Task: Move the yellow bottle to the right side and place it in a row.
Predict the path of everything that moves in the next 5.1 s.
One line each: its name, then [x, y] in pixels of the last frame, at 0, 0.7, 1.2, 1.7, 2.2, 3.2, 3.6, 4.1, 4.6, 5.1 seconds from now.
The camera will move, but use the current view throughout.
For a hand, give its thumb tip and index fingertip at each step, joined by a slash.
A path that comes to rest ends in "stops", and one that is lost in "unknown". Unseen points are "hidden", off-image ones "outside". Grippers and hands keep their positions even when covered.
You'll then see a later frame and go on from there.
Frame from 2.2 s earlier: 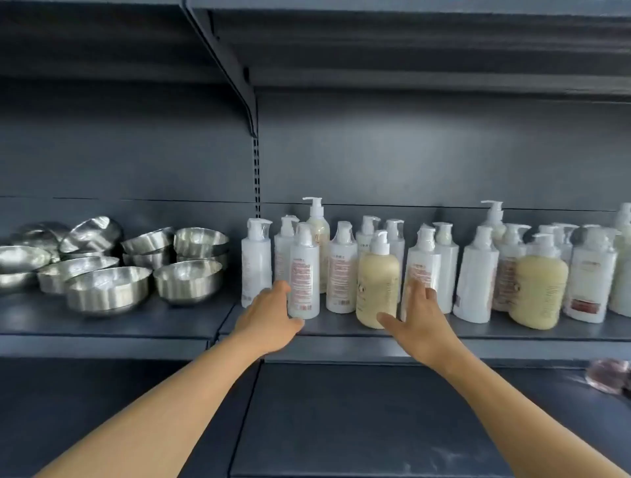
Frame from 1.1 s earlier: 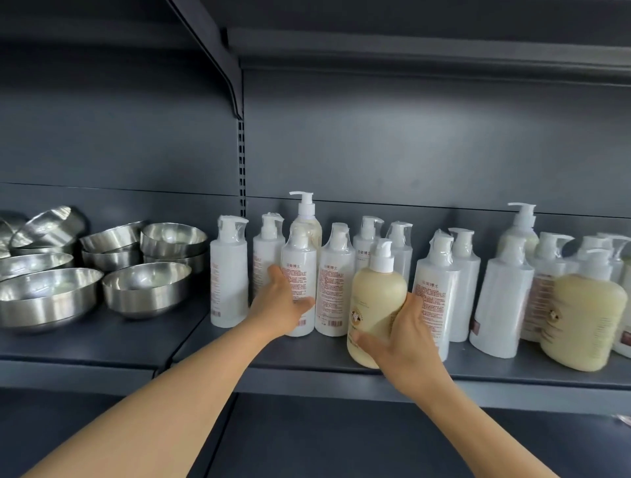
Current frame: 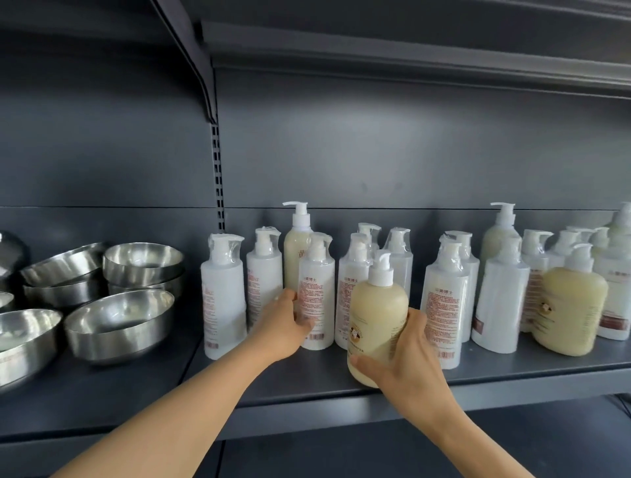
yellow pump bottle: [378, 325] [395, 333] [564, 345] outside outside [627, 304] [626, 305] [627, 305] [621, 305] [615, 306]
left hand: [312, 318]/[303, 302] [323, 318]/[314, 297] [435, 329]/[427, 308] [578, 330]/[559, 302] [602, 328]/[532, 296] [603, 330]/[546, 293] [599, 334]/[542, 294] [608, 332]/[543, 300] [615, 343]/[544, 305] [602, 346]/[541, 307]
right hand: [353, 355]/[391, 316] [365, 356]/[411, 321] [516, 363]/[587, 340] outside outside [611, 330]/[627, 301] [620, 334]/[626, 303] [620, 336]/outside [618, 337]/[625, 310] [619, 340]/[620, 311]

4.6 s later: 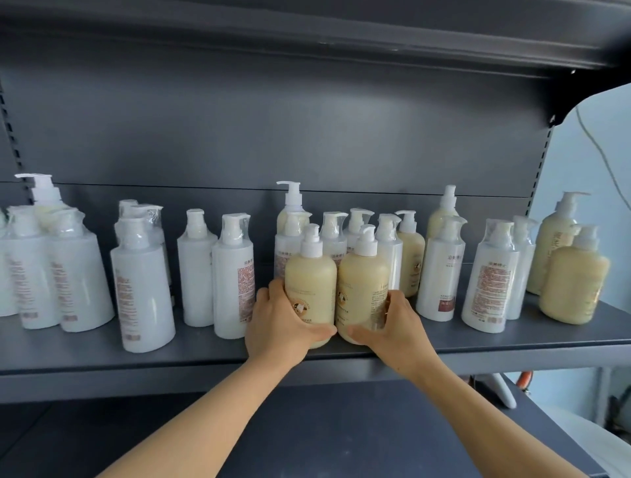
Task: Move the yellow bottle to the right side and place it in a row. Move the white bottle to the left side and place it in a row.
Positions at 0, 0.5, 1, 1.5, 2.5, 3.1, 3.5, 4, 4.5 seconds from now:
white pump bottle with red label: [441, 275] [441, 275] [441, 275] [441, 275] [441, 275] [443, 274] [438, 274] [442, 281] [283, 352]
white pump bottle with red label: [490, 282] [490, 282] [490, 282] [490, 282] [490, 282] [485, 282] [484, 281] [489, 289] [392, 333]
left hand: [336, 332]/[290, 290] [330, 335]/[294, 293] [328, 337]/[295, 296] [329, 333]/[293, 293] [391, 308]/[392, 264] [454, 274]/[436, 236] [457, 266]/[431, 236] [462, 269]/[434, 236] [320, 320]/[273, 264]
right hand: [345, 327]/[374, 298] [349, 329]/[371, 300] [340, 329]/[367, 296] [341, 327]/[371, 305] [458, 325]/[478, 296] [473, 316]/[500, 298] [472, 308]/[504, 292] [477, 323]/[507, 302] [367, 390]/[411, 352]

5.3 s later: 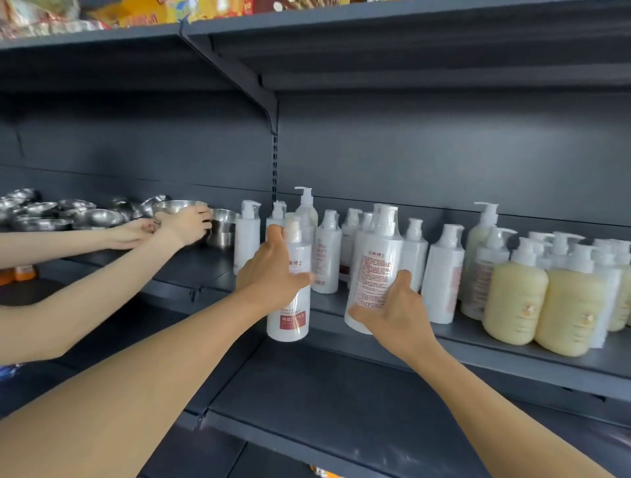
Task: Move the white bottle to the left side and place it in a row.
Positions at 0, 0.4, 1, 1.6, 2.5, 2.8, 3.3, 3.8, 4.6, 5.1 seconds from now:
white pump bottle with red label: [290, 287] [277, 262] [277, 254] stops
white pump bottle with red label: [375, 277] [329, 259] [318, 263] [314, 263] [314, 264] [310, 263] [314, 265] [309, 263] [304, 261] [305, 256]
white pump bottle with red label: [377, 271] [377, 271] [377, 271] [377, 271] [377, 271] [378, 272] [368, 272] [365, 270] [341, 269] [336, 266]
left hand: [312, 272]/[289, 241] [295, 255]/[278, 225] [293, 250]/[280, 225] [289, 246]/[277, 201] [334, 253]/[311, 225] [315, 251]/[311, 227] [325, 251]/[314, 227] [327, 244]/[312, 214] [315, 239]/[323, 206] [338, 219]/[352, 216]
right hand: [351, 307]/[383, 286] [312, 285]/[336, 263] [301, 286]/[326, 269] [308, 279]/[333, 264] [367, 285]/[400, 265] [360, 294]/[387, 279] [355, 294]/[373, 276] [343, 293]/[374, 273] [333, 292]/[346, 271] [332, 293]/[341, 274]

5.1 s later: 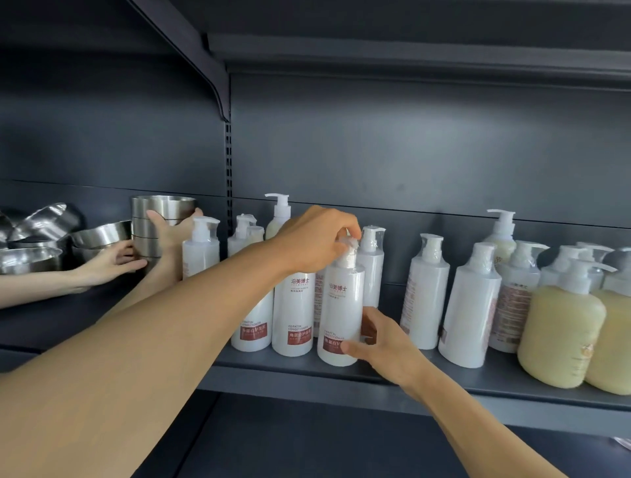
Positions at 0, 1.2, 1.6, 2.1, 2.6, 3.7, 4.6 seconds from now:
white pump bottle with red label: [470, 311] [470, 311] [467, 311] [468, 315] [391, 314] [385, 316] [380, 310]
left hand: [341, 243]/[357, 238] [434, 276]/[454, 246] [505, 275]/[477, 236] [500, 283]/[480, 251] [423, 281]/[404, 243] [410, 234]/[392, 229] [402, 240]/[382, 236]
right hand: [337, 346]/[344, 314] [469, 356]/[483, 323] [539, 358]/[545, 321] [560, 362]/[558, 322] [457, 340]/[459, 305] [373, 344]/[384, 307] [395, 343]/[403, 307]

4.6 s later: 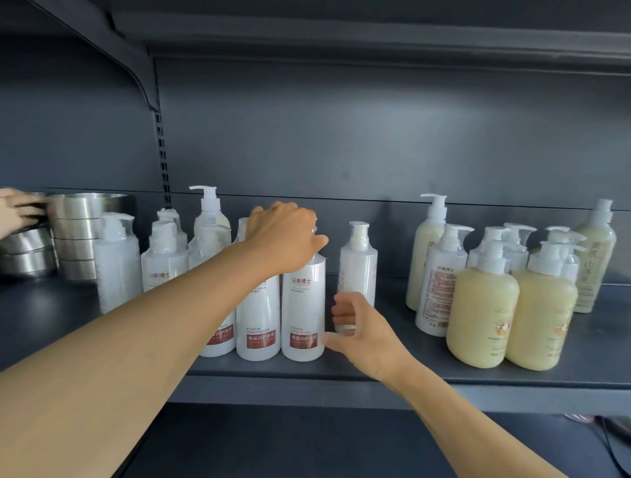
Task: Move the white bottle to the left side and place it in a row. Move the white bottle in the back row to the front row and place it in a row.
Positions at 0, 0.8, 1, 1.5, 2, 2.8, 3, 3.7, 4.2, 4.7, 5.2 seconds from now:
white pump bottle with red label: [571, 297] [571, 297] [571, 297] [576, 295] outside outside outside outside [604, 337] [439, 320] [411, 311]
white pump bottle with red label: [515, 248] [515, 248] [515, 248] [515, 248] [521, 268] [492, 281] [509, 284] outside [459, 292] [357, 310] [352, 303]
left hand: [323, 228]/[306, 226] [504, 231]/[495, 206] [528, 227]/[515, 204] [501, 236]/[483, 235] [552, 223]/[541, 222] [512, 241]/[494, 238] [528, 242]/[519, 241] outside [511, 205]/[477, 210] [366, 240]/[379, 251] [351, 239]/[372, 251]
right hand: [319, 335]/[331, 298] [578, 276]/[590, 255] [588, 276]/[602, 256] [544, 281]/[548, 263] [601, 278]/[606, 256] outside outside outside [583, 296]/[571, 267] [430, 292]/[436, 263] [401, 290]/[405, 261]

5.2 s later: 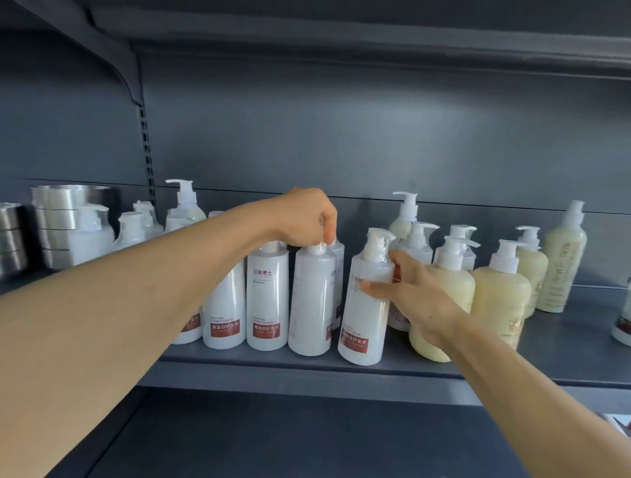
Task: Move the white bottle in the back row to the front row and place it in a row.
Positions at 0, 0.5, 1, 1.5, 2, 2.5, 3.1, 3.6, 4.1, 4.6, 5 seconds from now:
white pump bottle with red label: [412, 266] [412, 266] [412, 266] [412, 266] [412, 266] [412, 266] [412, 266] [421, 276] [412, 270] [379, 259] [370, 256]
white pump bottle with red label: [461, 251] [461, 251] [461, 251] [461, 251] [461, 251] [461, 251] [461, 251] [461, 251] [460, 258] [429, 252] [401, 268]
left hand: [311, 233]/[330, 246] [324, 234]/[334, 224] [320, 240]/[328, 228] [323, 238]/[332, 227] [319, 248]/[329, 223] [370, 223]/[376, 211] [420, 219]/[426, 207] [424, 232]/[420, 232] [402, 224]/[400, 225] [365, 213]/[377, 216] [377, 227]/[369, 225]
right hand: [358, 283]/[367, 256] [360, 288]/[362, 258] [351, 295]/[358, 259] [342, 305]/[354, 271] [342, 331]/[356, 291] [421, 254]/[432, 232] [524, 233]/[517, 223] [464, 233]/[450, 229] [455, 234]/[453, 235] [431, 214]/[427, 213] [402, 221]/[403, 220]

